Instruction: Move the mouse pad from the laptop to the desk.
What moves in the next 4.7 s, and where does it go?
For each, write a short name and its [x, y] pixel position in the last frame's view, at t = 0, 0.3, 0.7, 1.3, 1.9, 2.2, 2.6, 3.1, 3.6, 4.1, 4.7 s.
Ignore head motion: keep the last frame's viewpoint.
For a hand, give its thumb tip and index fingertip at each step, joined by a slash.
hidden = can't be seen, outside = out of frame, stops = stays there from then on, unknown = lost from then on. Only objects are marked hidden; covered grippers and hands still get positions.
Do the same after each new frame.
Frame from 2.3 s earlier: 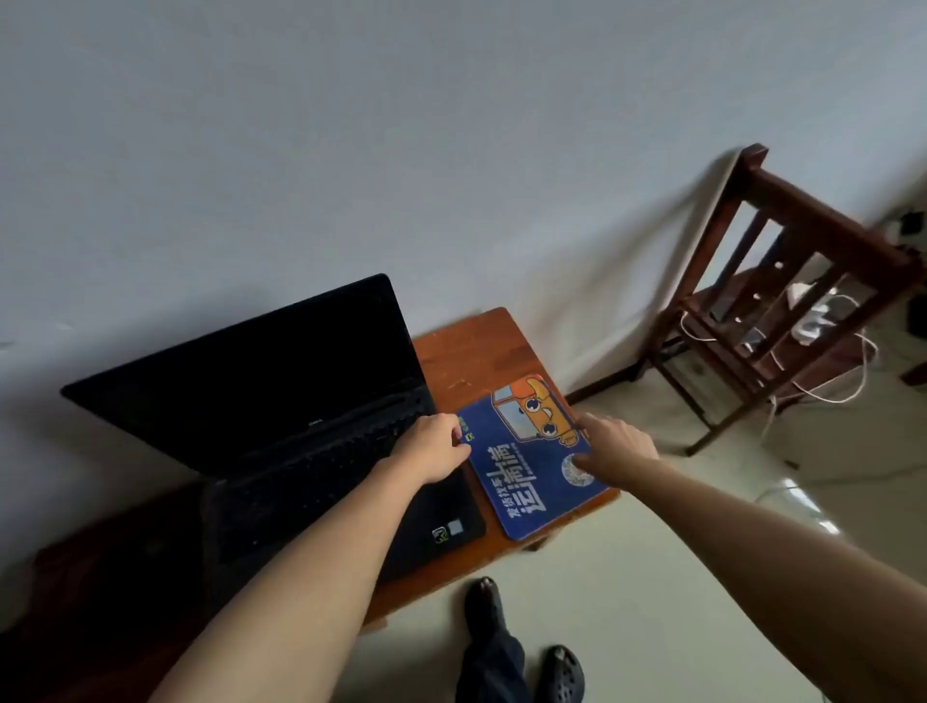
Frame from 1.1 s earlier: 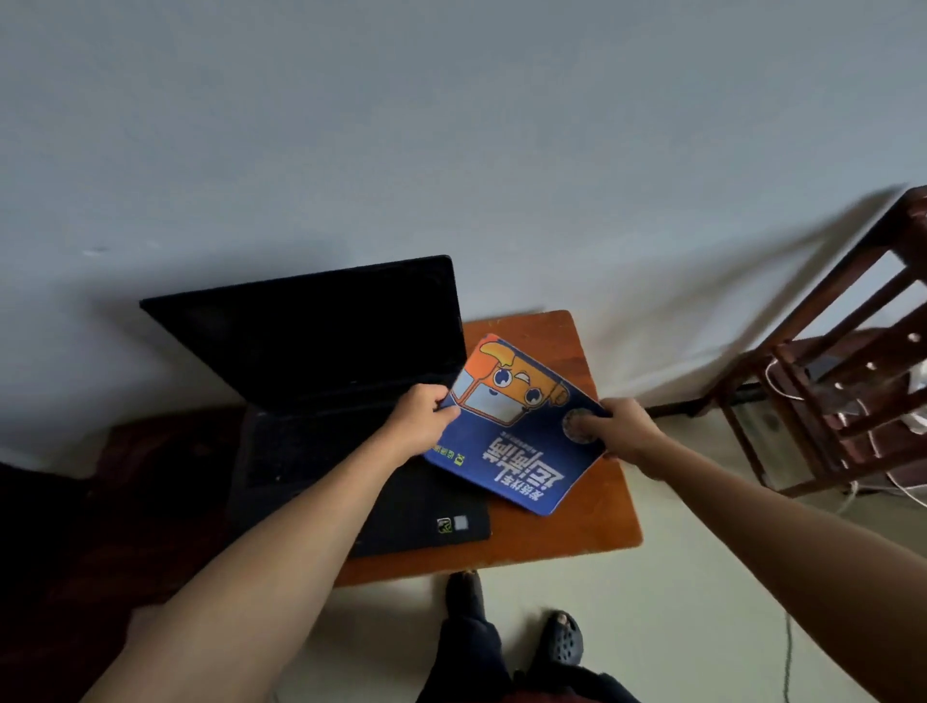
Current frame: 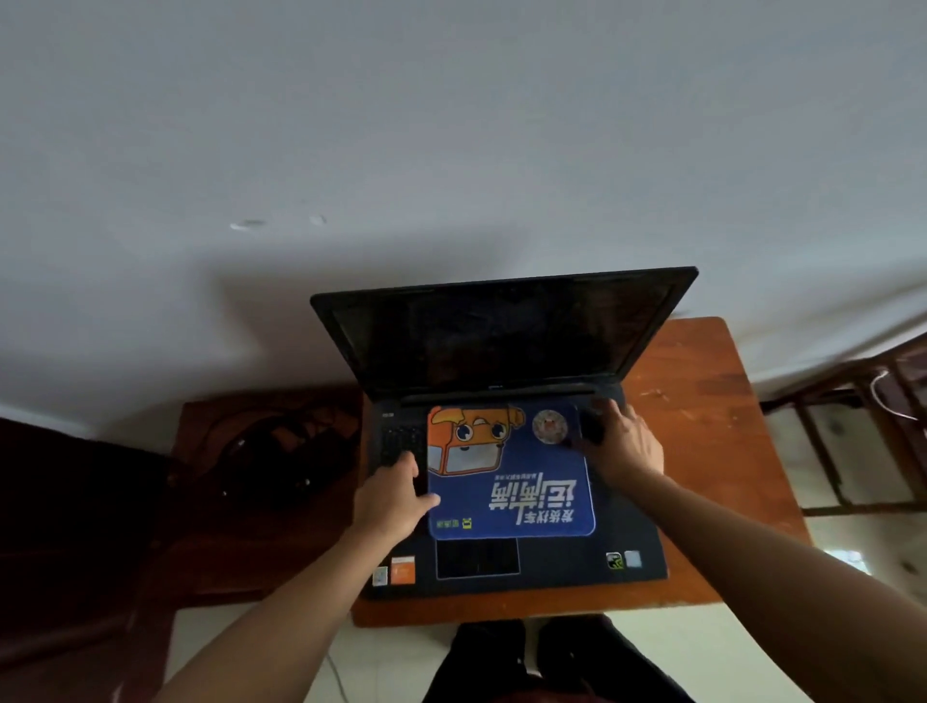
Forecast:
blue cartoon mouse pad: [508, 470] [509, 471] [509, 471] [511, 499] [737, 648] outside outside outside outside outside outside
black laptop: [500, 406] [502, 406] [503, 407] [510, 432] [801, 600] outside outside outside outside outside outside
left hand: [437, 493]/[414, 473] [401, 461]/[372, 452] [420, 454]/[380, 448] [419, 467]/[379, 454] [654, 536]/[617, 476] outside/[868, 608] outside outside outside outside outside
right hand: [576, 440]/[597, 410] [609, 432]/[637, 427] [594, 430]/[640, 410] [605, 471]/[642, 458] outside outside outside outside outside outside outside

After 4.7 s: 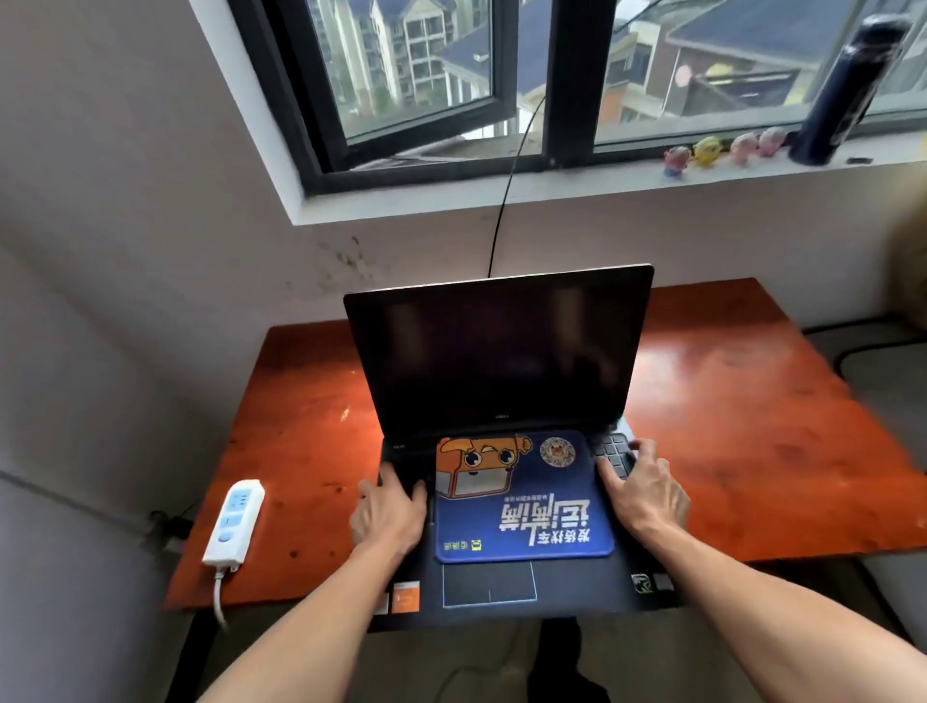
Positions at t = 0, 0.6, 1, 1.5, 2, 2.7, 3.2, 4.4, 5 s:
blue cartoon mouse pad: [521, 494] [474, 439] [454, 450] [451, 455] [447, 450] [585, 440] [654, 470] [643, 477] [621, 490]
black laptop: [507, 435] [463, 390] [443, 400] [441, 410] stops
left hand: [418, 482]/[386, 473] [393, 437]/[366, 436] [375, 443]/[349, 437] [382, 465]/[355, 442] [419, 459]/[408, 448] [525, 434]/[531, 437] [597, 458]/[587, 449] [603, 528]/[591, 478] [442, 488]/[426, 470]
right hand: [602, 458]/[634, 453] [538, 406]/[562, 397] [522, 420]/[548, 413] [520, 433]/[551, 427] [488, 456]/[508, 441] [634, 432]/[630, 434] [703, 450]/[705, 434] [696, 461]/[706, 465] [497, 401]/[486, 380]

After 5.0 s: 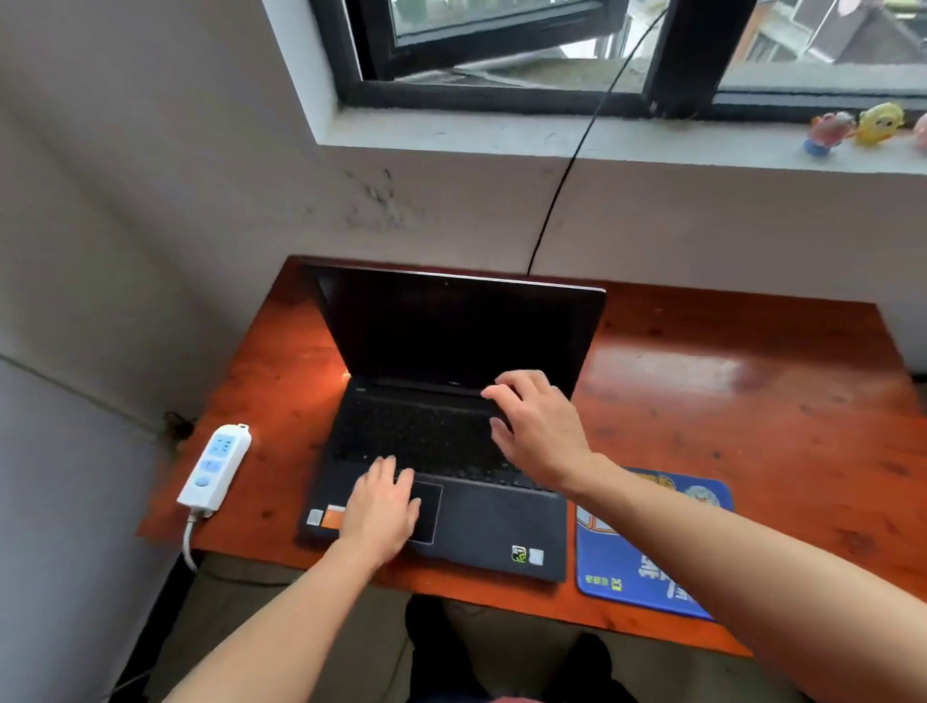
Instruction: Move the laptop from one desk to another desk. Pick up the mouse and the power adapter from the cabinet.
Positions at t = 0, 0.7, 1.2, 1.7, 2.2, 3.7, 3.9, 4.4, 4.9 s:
black laptop: [449, 406] [455, 401] [475, 405] [475, 405] hidden hidden hidden hidden hidden
left hand: [419, 495]/[409, 467] [357, 498]/[359, 465] [347, 501]/[348, 478] outside outside unknown
right hand: [499, 424]/[491, 395] [411, 324]/[414, 261] [399, 349]/[393, 303] [263, 572]/[275, 560] outside unknown

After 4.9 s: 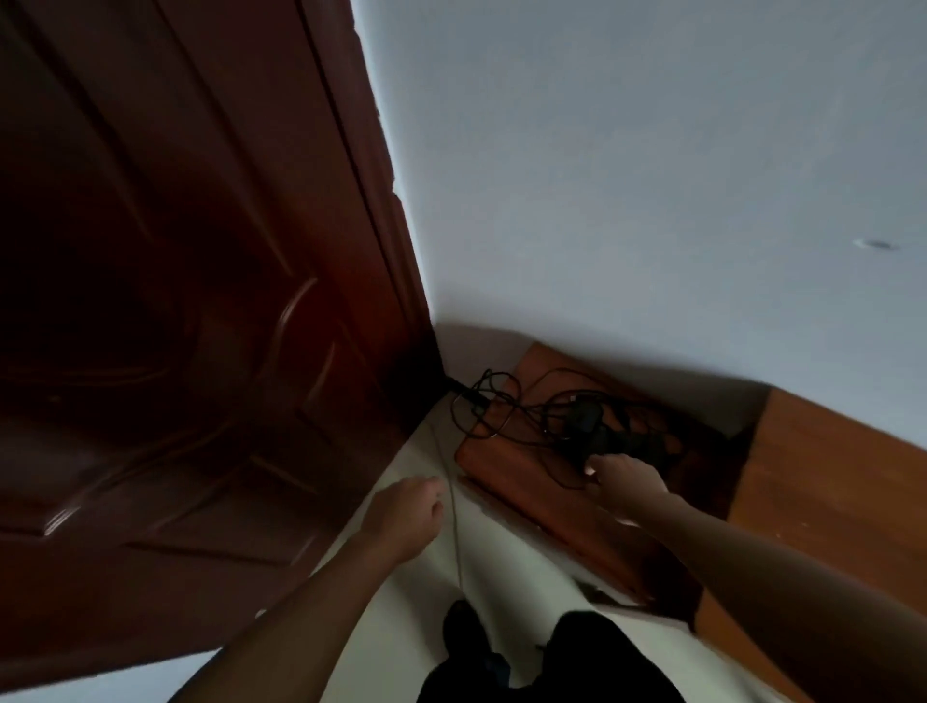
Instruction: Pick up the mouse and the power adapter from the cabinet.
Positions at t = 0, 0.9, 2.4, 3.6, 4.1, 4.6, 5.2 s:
black wired mouse: [584, 417] [592, 405] [566, 416] [638, 420] [567, 364] [539, 356] [483, 355]
left hand: [440, 496]/[435, 501] [502, 411]/[501, 422] [481, 286]/[465, 293] [502, 300]/[491, 299] [541, 347]/[526, 366] [518, 332]/[510, 345] [470, 348]/[466, 362]
right hand: [590, 481]/[584, 468] [571, 405]/[600, 397] [549, 411]/[555, 408] [631, 393]/[625, 407] [600, 344]/[587, 359] [576, 412]/[568, 413] [543, 444]/[561, 382]

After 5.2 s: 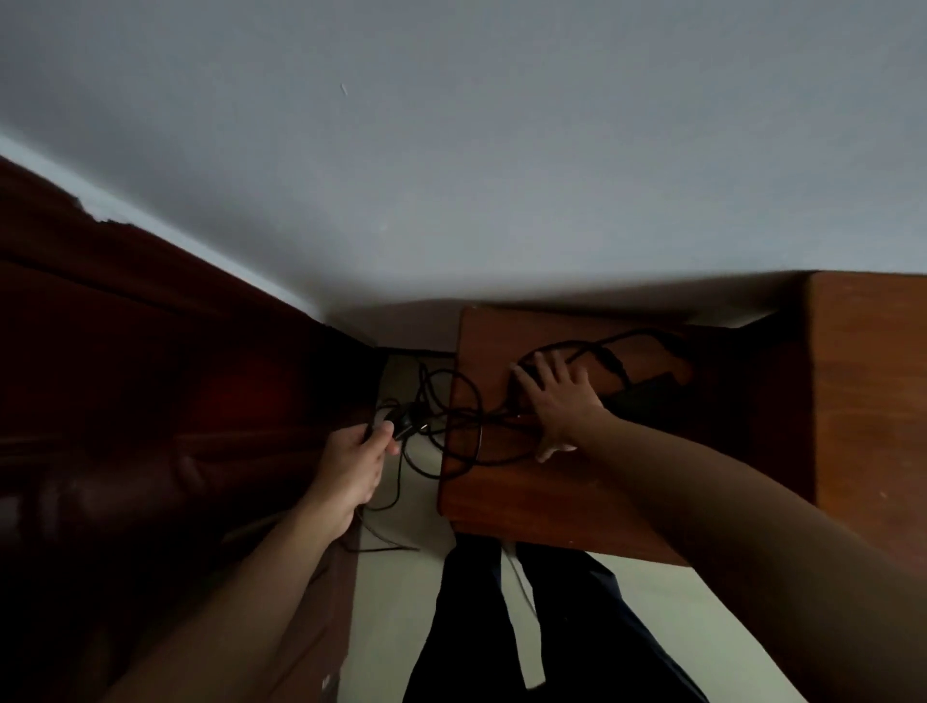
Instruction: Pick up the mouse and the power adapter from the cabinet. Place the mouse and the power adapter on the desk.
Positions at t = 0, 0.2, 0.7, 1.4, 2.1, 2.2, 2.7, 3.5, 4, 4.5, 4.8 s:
black wired mouse: [410, 419] [408, 447] [383, 463] [363, 403] outside outside outside hidden hidden hidden hidden
black power adapter with cable: [640, 403] [640, 409] [636, 417] [602, 600] outside outside outside outside hidden hidden hidden
left hand: [385, 422]/[392, 450] [387, 447]/[396, 476] [357, 464]/[370, 489] [336, 377]/[339, 425] outside outside outside unknown
right hand: [539, 459]/[522, 361] [541, 457]/[518, 377] [534, 457]/[518, 424] [564, 448]/[573, 470] outside outside outside unknown

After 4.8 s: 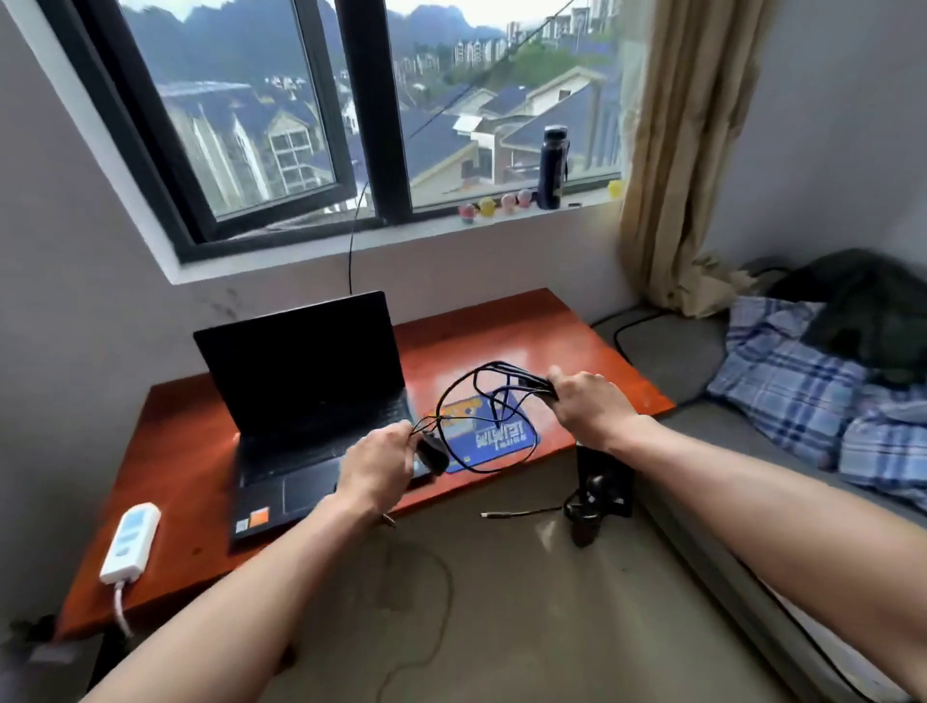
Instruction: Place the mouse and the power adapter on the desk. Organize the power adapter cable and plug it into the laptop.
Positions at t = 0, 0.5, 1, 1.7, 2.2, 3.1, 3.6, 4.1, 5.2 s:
black wired mouse: [432, 454] [457, 337] [454, 300] [440, 340] [439, 340] [444, 343] [445, 340] [443, 355] [305, 416]
black power adapter with cable: [604, 481] [584, 334] [549, 294] [539, 327] [551, 317] [547, 316] [561, 330] [568, 335] [568, 335]
left hand: [417, 432]/[406, 451] [447, 318]/[439, 328] [445, 289]/[439, 297] [427, 342]/[427, 347] [427, 341]/[435, 345] [496, 359]/[485, 347] [470, 359]/[462, 349] [460, 360]/[443, 366] [319, 412]/[315, 412]
right hand: [538, 388]/[553, 388] [535, 269]/[546, 270] [517, 255]/[525, 252] [481, 349]/[477, 348] [507, 343]/[499, 330] [526, 318]/[534, 313] [535, 338]/[547, 319] [519, 335]/[517, 320] [371, 342]/[363, 351]

